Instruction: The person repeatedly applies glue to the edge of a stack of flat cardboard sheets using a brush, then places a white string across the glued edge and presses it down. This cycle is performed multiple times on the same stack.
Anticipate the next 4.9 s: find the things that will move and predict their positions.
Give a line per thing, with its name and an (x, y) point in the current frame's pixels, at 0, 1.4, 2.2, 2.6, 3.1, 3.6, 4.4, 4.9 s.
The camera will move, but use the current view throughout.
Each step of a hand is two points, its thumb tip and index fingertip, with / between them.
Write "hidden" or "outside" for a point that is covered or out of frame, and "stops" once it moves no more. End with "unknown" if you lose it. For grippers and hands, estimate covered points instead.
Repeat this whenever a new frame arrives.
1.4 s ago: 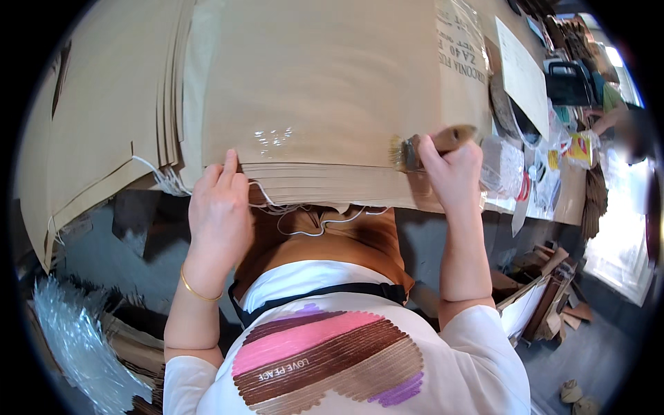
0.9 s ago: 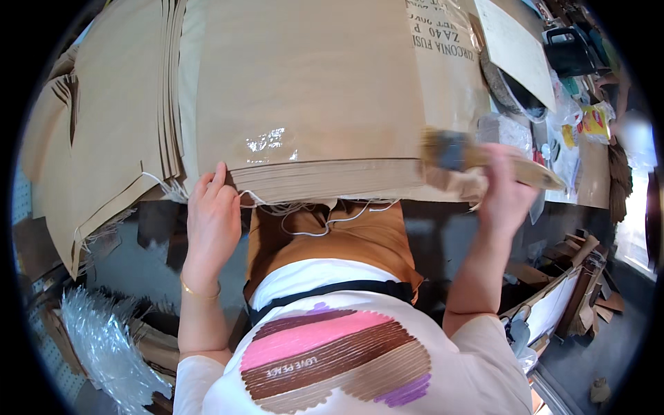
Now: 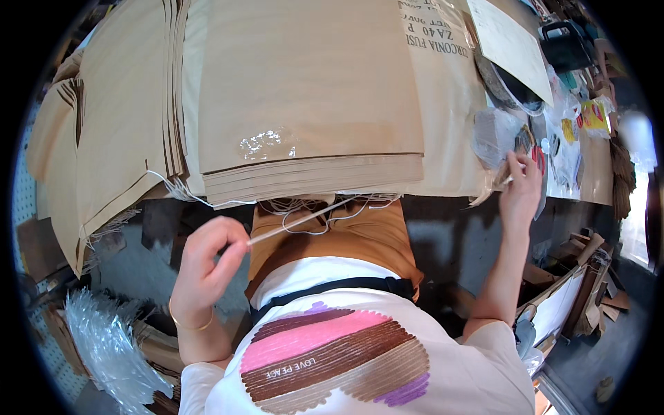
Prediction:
wooden-handled glue brush: (516, 158) (515, 154) (515, 154) (515, 154) (515, 154) (515, 154) (524, 160) (371, 168)
flat brown paper bag: (308, 78) (303, 79) (300, 76) (305, 68) (275, 47) (113, 113) (119, 129) (119, 129)
white string: (303, 220) (326, 135) (416, 126) (410, 128) (404, 133) (180, 143) (156, 173) (156, 173)
left hand: (241, 249)/(239, 251) (232, 167)/(238, 144) (259, 146)/(258, 115) (251, 156)/(211, 127) (194, 159)/(200, 167) (76, 217)/(83, 222) (300, 240)/(298, 237) (257, 235)/(256, 236)
right hand: (513, 177)/(513, 151) (407, 140)/(418, 133) (348, 120)/(360, 97) (404, 132)/(432, 111) (420, 134)/(417, 116) (171, 145)/(173, 134) (524, 173)/(526, 158) (377, 143)/(374, 148)

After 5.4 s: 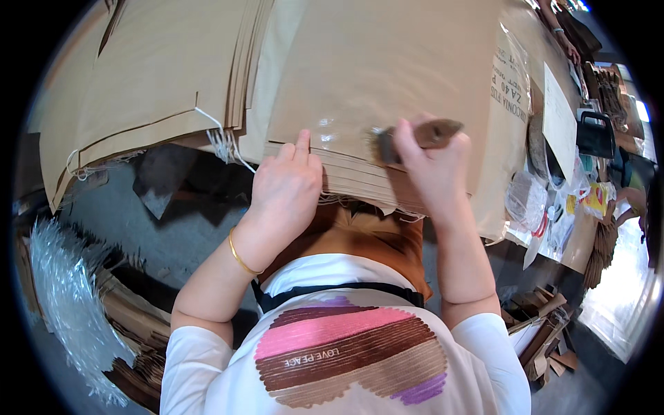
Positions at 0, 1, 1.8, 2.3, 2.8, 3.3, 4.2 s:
wooden-handled glue brush: (417, 138) (456, 157) (544, 221) stops
white string: (326, 194) (312, 187) (371, 227) (403, 169) (393, 147) (384, 148) (464, 169)
left hand: (300, 180)/(305, 167) (300, 174)/(300, 167) (315, 251)/(313, 251) (234, 133)/(236, 130) (265, 115)/(264, 100) (310, 150)/(329, 128) (320, 146)/(291, 91)
right hand: (400, 124)/(407, 135) (447, 150)/(444, 153) (517, 226)/(523, 207) (499, 212)/(497, 205) (468, 182)/(475, 179) (454, 177)/(457, 172) (455, 167)/(489, 158)

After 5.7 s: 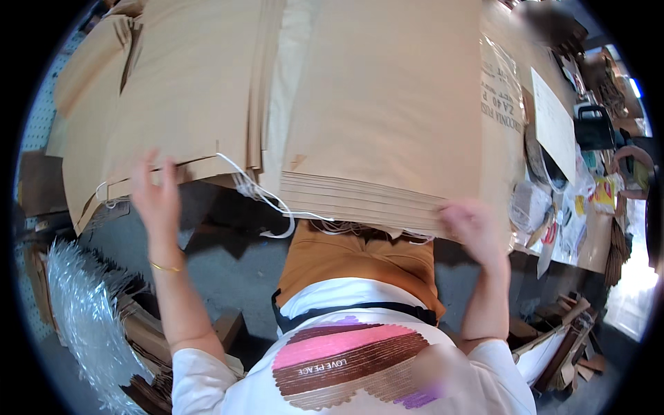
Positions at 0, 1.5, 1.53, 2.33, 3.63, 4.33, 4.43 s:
wooden-handled glue brush: (545, 223) (570, 183) (563, 186) (359, 163) (480, 170) (549, 217) (543, 226)
left hand: (165, 160)/(154, 149) (325, 239)/(327, 236) (327, 240)/(328, 237) (313, 209)/(311, 201) (309, 204)/(305, 201) (311, 203)/(308, 202) (320, 212)/(317, 212)
right hand: (447, 216)/(443, 211) (589, 187)/(590, 187) (583, 192)/(583, 191) (361, 169)/(364, 159) (470, 157)/(475, 174) (545, 232)/(549, 216) (538, 239)/(540, 221)

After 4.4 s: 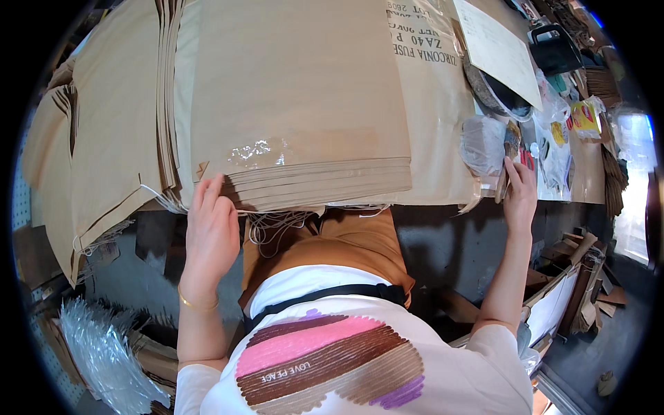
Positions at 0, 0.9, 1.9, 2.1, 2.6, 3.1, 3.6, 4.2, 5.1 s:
flat brown paper bag: (298, 81) (298, 81) (298, 81) (294, 89) (289, 82) (287, 82) (292, 66) (206, 65) (100, 154)
white string: (247, 213) (286, 180) (299, 144) (300, 144) (286, 148) (387, 129) (392, 130) (329, 146) (147, 196)
left hand: (232, 211)/(228, 211) (105, 209)/(108, 211) (227, 180)/(234, 154) (226, 178)/(231, 158) (231, 180)/(226, 158) (262, 167)/(248, 132) (239, 166)/(205, 136) (139, 208)/(145, 214) (269, 187)/(262, 166)
right hand: (510, 178)/(506, 157) (455, 178)/(453, 172) (392, 148)/(410, 148) (398, 151)/(419, 149) (380, 142)/(380, 138) (327, 138)/(340, 107) (392, 135)/(407, 119) (349, 141)/(346, 117) (391, 200)/(387, 191)

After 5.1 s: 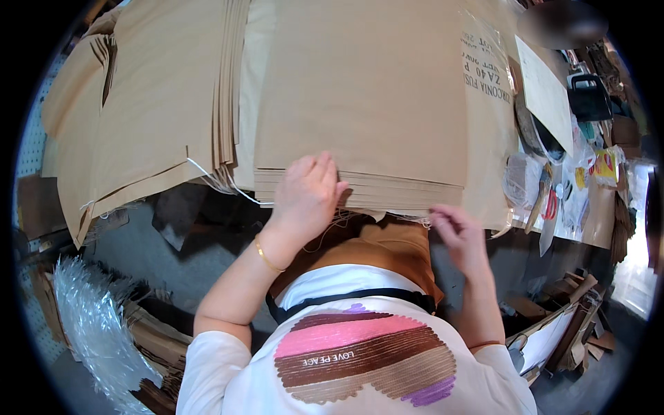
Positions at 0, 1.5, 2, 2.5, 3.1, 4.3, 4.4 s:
wooden-handled glue brush: (539, 197) (386, 142) (448, 148) (447, 154) (552, 186) (541, 194) (541, 194)
white string: hidden (320, 200) (314, 196) (314, 196) (307, 204) (382, 156) (390, 156)
left hand: (336, 183)/(334, 162) (290, 194)/(291, 184) (281, 197)/(284, 186) (285, 187)/(283, 182) (293, 197)/(287, 197) (268, 146)/(260, 131) (276, 148)/(275, 133)
right hand: (442, 217)/(439, 208) (367, 134)/(377, 140) (420, 131)/(430, 151) (429, 147)/(431, 156) (548, 191)/(552, 179) (458, 174)/(465, 173) (459, 178)/(472, 177)

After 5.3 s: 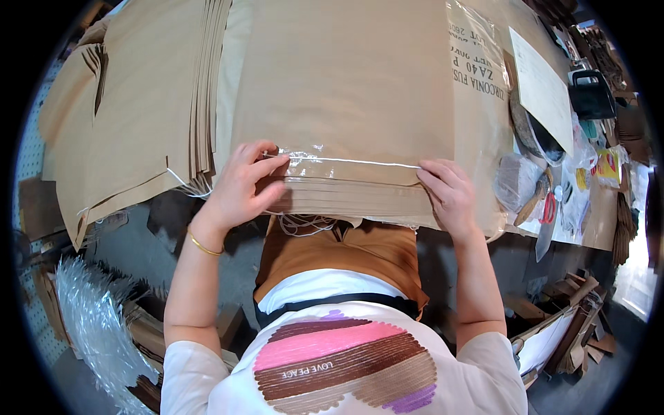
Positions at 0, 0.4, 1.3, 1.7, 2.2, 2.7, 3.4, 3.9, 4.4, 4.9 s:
wooden-handled glue brush: (533, 202) (533, 202) (533, 202) (533, 202) (533, 202) (566, 207) (563, 147) (424, 178) (286, 162) (413, 160)
flat brown paper bag: (348, 88) (347, 89) (345, 59) (161, 82) (144, 98) stops
white string: (348, 161) (385, 170) (466, 195) (260, 149) (182, 176) stops
white string: hidden hidden hidden hidden hidden hidden hidden (305, 236) (285, 207) (285, 205)
left hand: (275, 182)/(283, 158) (265, 150)/(259, 136) (244, 165)/(245, 165) (99, 206)/(109, 213) (110, 191)/(103, 188) (236, 155)/(222, 136) (300, 216)/(304, 206) (283, 251)/(286, 247) (259, 210)/(259, 206) (259, 209)/(257, 205)
right hand: (426, 172)/(431, 167) (425, 153)/(432, 132) (467, 191)/(464, 163) (273, 147)/(264, 126) (366, 215)/(356, 205) (557, 201)/(560, 198) (564, 133)/(563, 152) (452, 185)/(461, 169) (298, 166)/(297, 155) (415, 154)/(421, 159)

